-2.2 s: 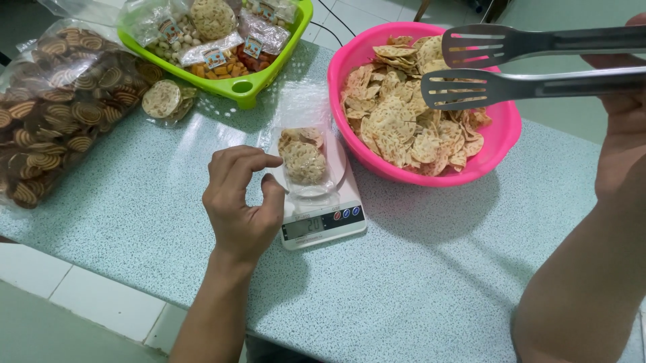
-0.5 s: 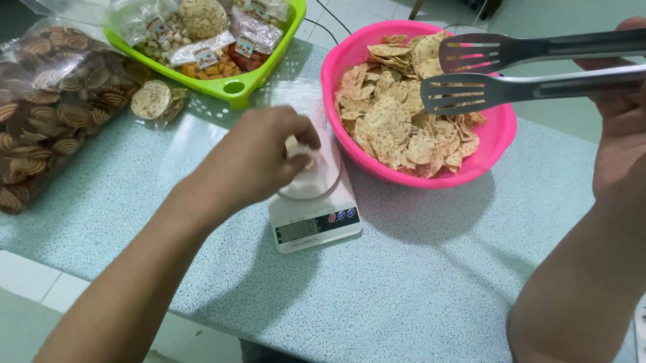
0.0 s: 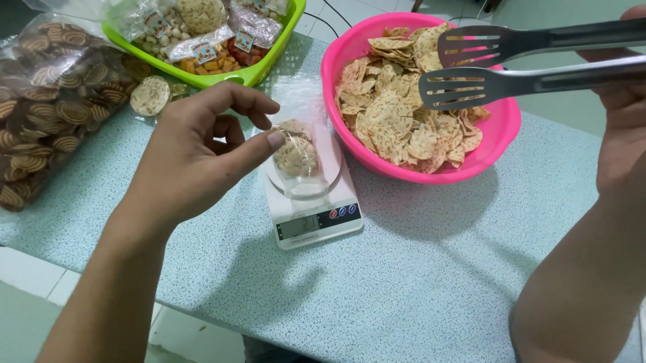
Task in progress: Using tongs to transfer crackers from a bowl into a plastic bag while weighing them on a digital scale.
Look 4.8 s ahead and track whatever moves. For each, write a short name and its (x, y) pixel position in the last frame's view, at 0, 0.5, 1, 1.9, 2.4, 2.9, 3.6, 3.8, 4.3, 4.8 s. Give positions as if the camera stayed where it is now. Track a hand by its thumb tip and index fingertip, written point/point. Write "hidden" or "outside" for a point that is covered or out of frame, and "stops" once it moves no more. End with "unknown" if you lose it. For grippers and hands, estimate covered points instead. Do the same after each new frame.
metal tongs: (561, 58) (539, 70) (521, 79) (505, 80) (488, 85) (462, 98) (484, 116) stops
small plastic bag of crackers: (296, 153) (296, 153) (302, 165) (344, 301) (363, 324) (354, 314) (353, 293) (354, 307) (360, 295) (358, 308)
left hand: (280, 138)/(276, 119) (288, 146)/(285, 132) (293, 196)/(294, 193) (338, 293)/(316, 294) (346, 321)/(338, 318) (346, 309)/(327, 309) (343, 350)/(298, 259) (391, 352)/(351, 251) (387, 326)/(356, 246) (386, 352)/(362, 242)

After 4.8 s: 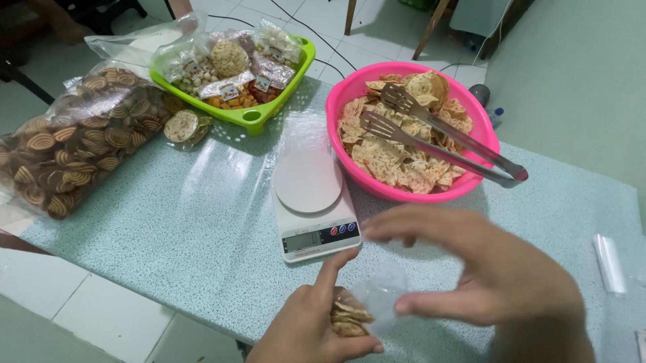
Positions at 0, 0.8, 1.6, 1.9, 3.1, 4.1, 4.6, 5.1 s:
small plastic bag of crackers: (355, 311) (362, 346) (364, 344) (362, 343) (343, 299) (340, 267) (332, 242) (324, 241)
left hand: (380, 351)/(360, 252) outside/(392, 297) outside/(387, 311) (372, 361)/(386, 297) (365, 341)/(354, 258) (371, 291)/(356, 249) (309, 249)/(316, 239) (292, 246)/(306, 238)
right hand: (398, 295)/(376, 240) (406, 339)/(371, 332) (396, 313)/(395, 323) (393, 317)/(360, 313) (443, 272)/(427, 243) (369, 244)/(362, 240) (361, 214)/(345, 205) (346, 227)/(334, 219)

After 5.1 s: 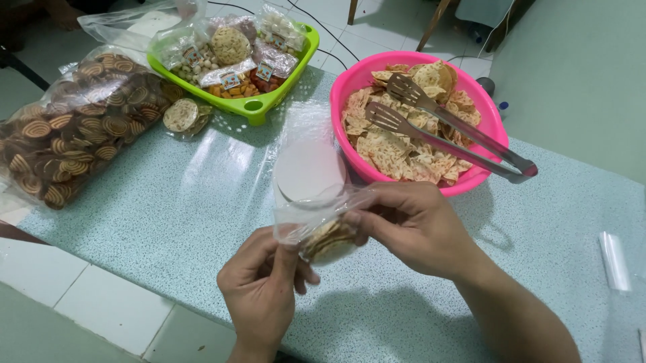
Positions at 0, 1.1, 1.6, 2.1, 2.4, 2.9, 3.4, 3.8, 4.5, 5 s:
small plastic bag of crackers: (325, 234) (310, 192) (310, 192) (320, 201) (329, 220) (330, 238) (342, 245) (343, 234) (332, 210) (329, 212)
left hand: (292, 239)/(307, 231) (235, 200)/(247, 183) (281, 222)/(291, 207) (302, 212)/(307, 207) (301, 217)/(314, 206) (331, 224)/(364, 216) (339, 235)/(362, 232) (332, 230)/(345, 204) (320, 222)/(335, 215) (337, 245)/(287, 214)
right hand: (349, 221)/(336, 212) (419, 175)/(416, 144) (421, 179)/(416, 144) (390, 206)/(377, 160) (349, 212)/(334, 189) (352, 225)/(339, 221) (344, 241)/(338, 230) (356, 221)/(347, 213) (354, 194)/(347, 199) (351, 185)/(360, 190)

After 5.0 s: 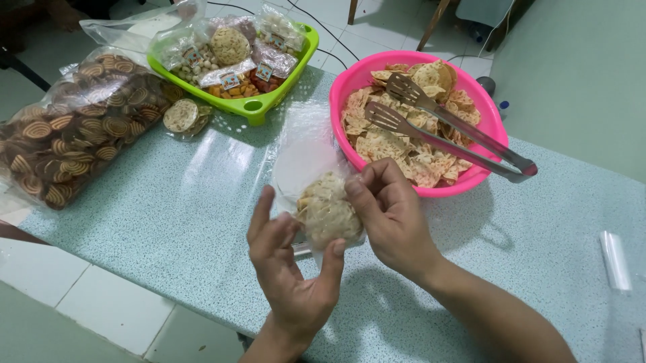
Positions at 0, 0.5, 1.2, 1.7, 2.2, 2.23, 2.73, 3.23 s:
small plastic bag of crackers: (329, 211) (330, 215) (232, 189) (209, 206) (219, 167) (217, 163) (213, 128) (217, 127)
left hand: (337, 244)/(287, 213) (298, 213)/(308, 207) (237, 211)/(220, 188) (208, 230)/(198, 212) (220, 185)/(214, 176) (220, 179)/(213, 171) (224, 144)/(212, 146) (227, 148)/(215, 147)
right hand: (351, 184)/(360, 189) (355, 186)/(358, 171) (375, 174)/(388, 141) stops

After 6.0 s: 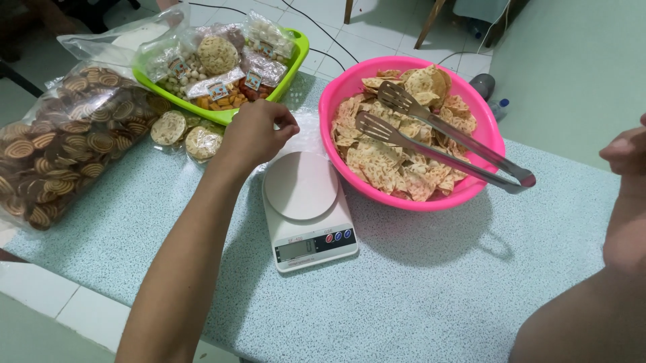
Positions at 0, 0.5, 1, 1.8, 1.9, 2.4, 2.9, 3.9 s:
empty clear plastic bag: (301, 136) (291, 115) (232, 69) (290, 215) (286, 221) (287, 230) (289, 258) (284, 250)
left hand: (296, 129)/(296, 132) (277, 86)/(278, 89) (202, 45)/(197, 55) (269, 255)/(255, 269) (256, 258)/(239, 266) (288, 252)/(293, 257) (292, 267)/(275, 286) (283, 265)/(262, 271)
right hand: outside/(641, 121) outside/(629, 122) outside/(623, 114) (306, 241)/(314, 244) (297, 249)/(306, 249) (305, 241)/(293, 241) (305, 264)/(304, 260) (296, 269)/(300, 271)

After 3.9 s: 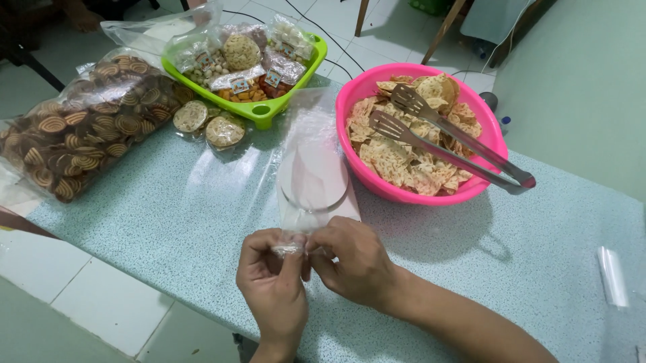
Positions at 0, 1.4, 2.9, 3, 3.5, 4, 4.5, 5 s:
metal tongs: (454, 142) (454, 142) (456, 141) (457, 141) (553, 117) (539, 117) (551, 98) (511, 105)
empty clear plastic bag: (301, 227) (305, 231) (336, 283) (326, 292) (325, 295) (325, 298) (326, 300) (331, 299)
left hand: (298, 241)/(279, 245) (310, 253)/(298, 259) (338, 299)/(324, 280) (335, 299)/(328, 274) (325, 287)/(329, 282) (319, 287)/(329, 294) (323, 291)/(326, 281) (328, 294)/(332, 284)
right hand: (310, 246)/(315, 245) (318, 244)/(313, 234) (481, 184)/(504, 144) (484, 185)/(499, 153) (594, 88)/(591, 87) (490, 149)/(517, 110) (512, 97)/(557, 87) (482, 105)/(512, 95)

